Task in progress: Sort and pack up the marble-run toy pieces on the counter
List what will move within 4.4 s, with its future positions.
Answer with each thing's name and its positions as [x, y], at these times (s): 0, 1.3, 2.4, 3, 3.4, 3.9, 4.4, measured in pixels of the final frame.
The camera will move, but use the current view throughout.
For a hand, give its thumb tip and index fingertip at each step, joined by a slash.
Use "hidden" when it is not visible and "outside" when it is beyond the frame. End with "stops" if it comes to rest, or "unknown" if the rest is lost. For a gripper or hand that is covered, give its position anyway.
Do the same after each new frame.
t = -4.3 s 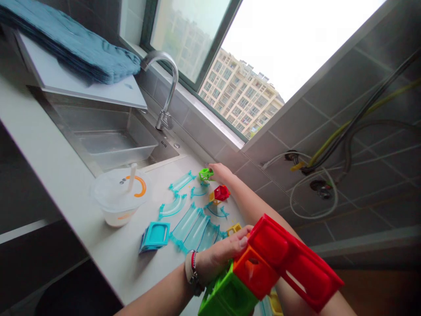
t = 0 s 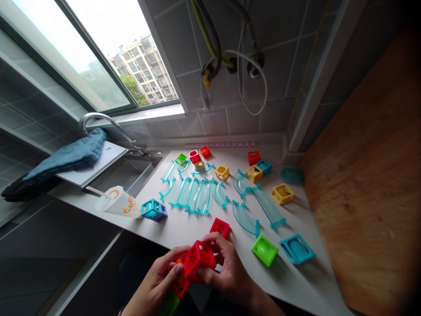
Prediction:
red cube block: [200, 260] [145, 190] stops
orange cube block: [180, 278] [136, 269] [181, 232] [197, 233] stops
green cube block: [170, 303] [128, 297] [159, 273] [154, 260] [163, 260] [252, 212] [299, 219]
green cube block: hidden outside [152, 296] [154, 285] [159, 287] [155, 255] hidden
left hand: [184, 263]/[192, 251] [130, 276]/[147, 255] [154, 253]/[165, 239] [147, 245]/[159, 236] [162, 254]/[162, 230] [168, 249]/[168, 232] [185, 221]/[188, 212]
right hand: [198, 269]/[201, 243] [139, 182]/[144, 180] [183, 249]/[184, 235] [204, 248]/[198, 235] [183, 279]/[182, 247] [253, 227]/[253, 212] [296, 215]/[297, 212]

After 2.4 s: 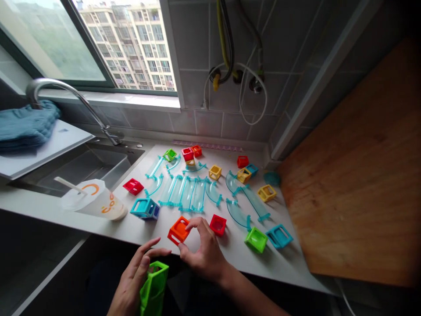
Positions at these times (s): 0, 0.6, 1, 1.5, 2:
orange cube block: [180, 231] [195, 231] stops
green cube block: [157, 276] [149, 264] [165, 261] [256, 207] [280, 213]
green cube block: [151, 303] [151, 291] [163, 290] [151, 258] hidden
left hand: [153, 255]/[159, 240] [143, 248]/[151, 237] [165, 254]/[158, 230] [166, 250]/[164, 232] [179, 220]/[183, 211]
right hand: [183, 248]/[185, 233] [203, 245]/[198, 233] [188, 277]/[186, 245] [257, 219]/[256, 207] [279, 210]/[277, 208]

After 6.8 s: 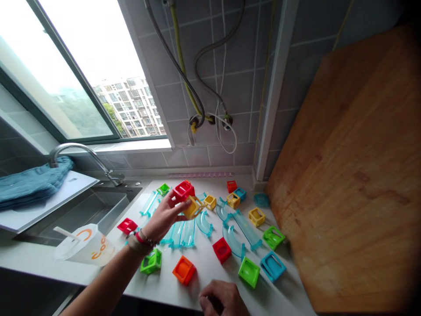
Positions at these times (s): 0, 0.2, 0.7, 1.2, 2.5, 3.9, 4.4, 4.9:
red cube block: [184, 190] [184, 242] [175, 264] [186, 273] [185, 283] [168, 194] [178, 195] [177, 198]
yellow cube block: [191, 208] [205, 259] [219, 264] [208, 273] [207, 282] [215, 289] [211, 285] [211, 281]
left hand: [191, 202]/[188, 191] [199, 255]/[195, 237] [174, 271]/[188, 257] [190, 280]/[189, 263] [189, 295]/[187, 268] [168, 204]/[168, 191] [183, 194]/[180, 190] [157, 222]/[154, 209]

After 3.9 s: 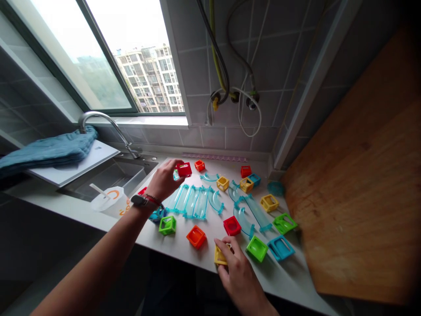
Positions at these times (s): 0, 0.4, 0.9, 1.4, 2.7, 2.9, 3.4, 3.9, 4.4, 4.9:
lilac snake puzzle stick: [215, 156] [215, 156] [215, 156] [215, 156] [215, 156] [215, 156] [214, 152] [192, 157] [195, 156] [190, 157]
left hand: [185, 178]/[184, 166] [196, 172]/[194, 168] [176, 190]/[173, 179] [162, 295]/[178, 311] [149, 178]/[154, 183] [151, 178]/[157, 185] [152, 183]/[157, 191] [210, 201]/[211, 189] [190, 189]/[197, 180] [190, 184]/[197, 182]
right hand: [227, 268]/[213, 240] [224, 265]/[212, 237] [223, 260]/[213, 244] [218, 261]/[212, 254] unknown

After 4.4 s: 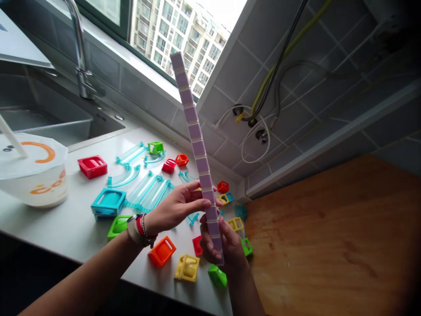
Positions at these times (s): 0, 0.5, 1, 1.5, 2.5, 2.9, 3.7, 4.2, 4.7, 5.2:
lilac snake puzzle stick: [199, 154] [190, 151] [184, 141] [193, 134] [157, 135] [152, 124] [137, 125] [137, 119] [129, 113] [134, 118]
left hand: [213, 203]/[216, 193] [206, 195]/[206, 191] [209, 188]/[202, 189] [214, 197]/[209, 165] [200, 173]/[196, 166] [206, 174]/[195, 168] [193, 175]/[188, 170] [193, 175]/[188, 170] [189, 173]/[185, 171] [189, 174]/[187, 172]
right hand: [220, 217]/[201, 223] [211, 210]/[189, 215] [199, 212]/[195, 209] [214, 209]/[201, 202] [209, 210]/[199, 213] [204, 212]/[198, 212] [194, 220]/[188, 224] [191, 221]/[185, 227] [185, 225]/[188, 218] [185, 225]/[189, 217]

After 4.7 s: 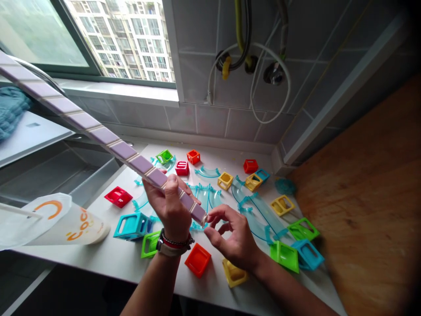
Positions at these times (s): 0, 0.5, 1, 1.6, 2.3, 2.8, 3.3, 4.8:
lilac snake puzzle stick: [107, 139] [118, 143] [118, 137] [129, 132] [130, 138] [131, 139] [150, 148] [207, 107]
left hand: [175, 175]/[170, 174] [177, 176]/[173, 174] [179, 175]/[174, 174] [182, 175]/[178, 174] [183, 177]/[178, 177] [182, 177]/[179, 177] [184, 173]/[183, 172] [186, 183]/[209, 198]
right hand: [204, 232]/[206, 221] [203, 232]/[206, 221] [205, 233]/[205, 220] [205, 231]/[194, 222] [209, 234]/[196, 232] [208, 234]/[197, 235] [213, 241]/[197, 235] [215, 223]/[210, 221]

